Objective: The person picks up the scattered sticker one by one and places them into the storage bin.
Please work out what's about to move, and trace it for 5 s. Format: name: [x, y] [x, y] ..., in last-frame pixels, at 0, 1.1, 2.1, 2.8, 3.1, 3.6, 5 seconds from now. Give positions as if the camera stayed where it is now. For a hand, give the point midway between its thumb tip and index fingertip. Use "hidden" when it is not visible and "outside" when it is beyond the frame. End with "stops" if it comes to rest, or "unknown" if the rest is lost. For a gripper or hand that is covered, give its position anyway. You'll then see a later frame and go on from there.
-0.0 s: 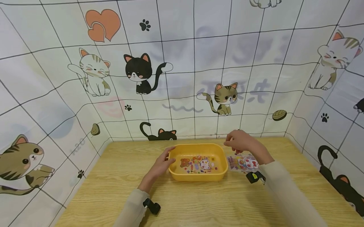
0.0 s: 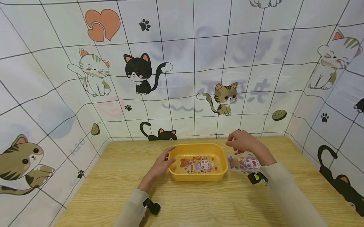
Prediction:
clear sticker sheet with red-bow white cat: [247, 163] [247, 163] [249, 163] [251, 164] [252, 164] [254, 163] [255, 163]
right hand: [229, 145] [263, 158] [271, 167] [272, 167] [273, 166] [276, 167] [280, 161]

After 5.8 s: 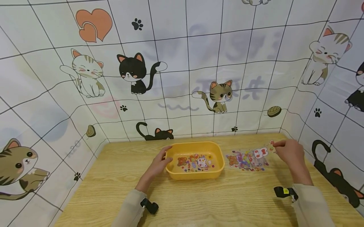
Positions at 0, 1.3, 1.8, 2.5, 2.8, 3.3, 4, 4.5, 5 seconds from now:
clear sticker sheet with red-bow white cat: [255, 156] [254, 147] [247, 141] [230, 137] [221, 139] [206, 143] [193, 150] [192, 154] [191, 155]
right hand: [279, 147] [279, 136] [271, 133] [252, 127] [242, 129] [222, 131] [205, 137] [203, 139] [206, 144]

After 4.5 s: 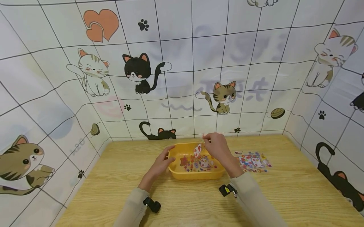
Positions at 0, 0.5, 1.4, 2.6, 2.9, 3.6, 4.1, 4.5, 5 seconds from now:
clear sticker sheet with red-bow white cat: [195, 154] [194, 155] [197, 160] [197, 162] stops
right hand: [206, 139] [209, 144] [213, 152] [212, 151] [211, 153] [211, 154] [210, 156] stops

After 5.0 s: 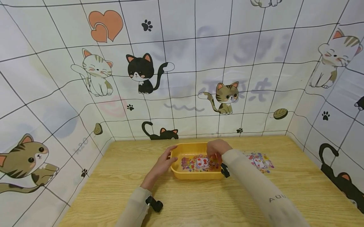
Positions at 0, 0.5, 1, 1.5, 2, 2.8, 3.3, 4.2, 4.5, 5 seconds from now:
right hand: [213, 159] [215, 158] [219, 149] [231, 147] [245, 149] [262, 153] [269, 159] [271, 165] stops

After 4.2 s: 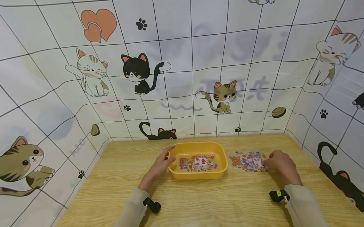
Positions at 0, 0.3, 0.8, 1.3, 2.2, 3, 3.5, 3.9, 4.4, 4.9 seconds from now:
clear sticker sheet with brown bear and white cat: [250, 161] [251, 161] [251, 161] [253, 161] [254, 161] [254, 160] [253, 160] [253, 158] [254, 155] [255, 154]
right hand: [269, 164] [270, 165] [270, 166] [273, 164] [274, 165] [276, 157] [273, 152] [274, 149] [274, 145] [275, 144]

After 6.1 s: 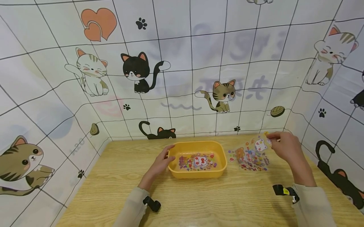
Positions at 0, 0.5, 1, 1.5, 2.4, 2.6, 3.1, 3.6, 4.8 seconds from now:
clear sticker sheet with brown bear and white cat: [253, 149] [253, 144] [252, 141] [248, 140] [232, 135] [227, 136] [217, 138] [206, 140] [186, 152]
right hand: [272, 138] [273, 136] [274, 133] [271, 131] [252, 126] [247, 127] [234, 127] [220, 129] [195, 139]

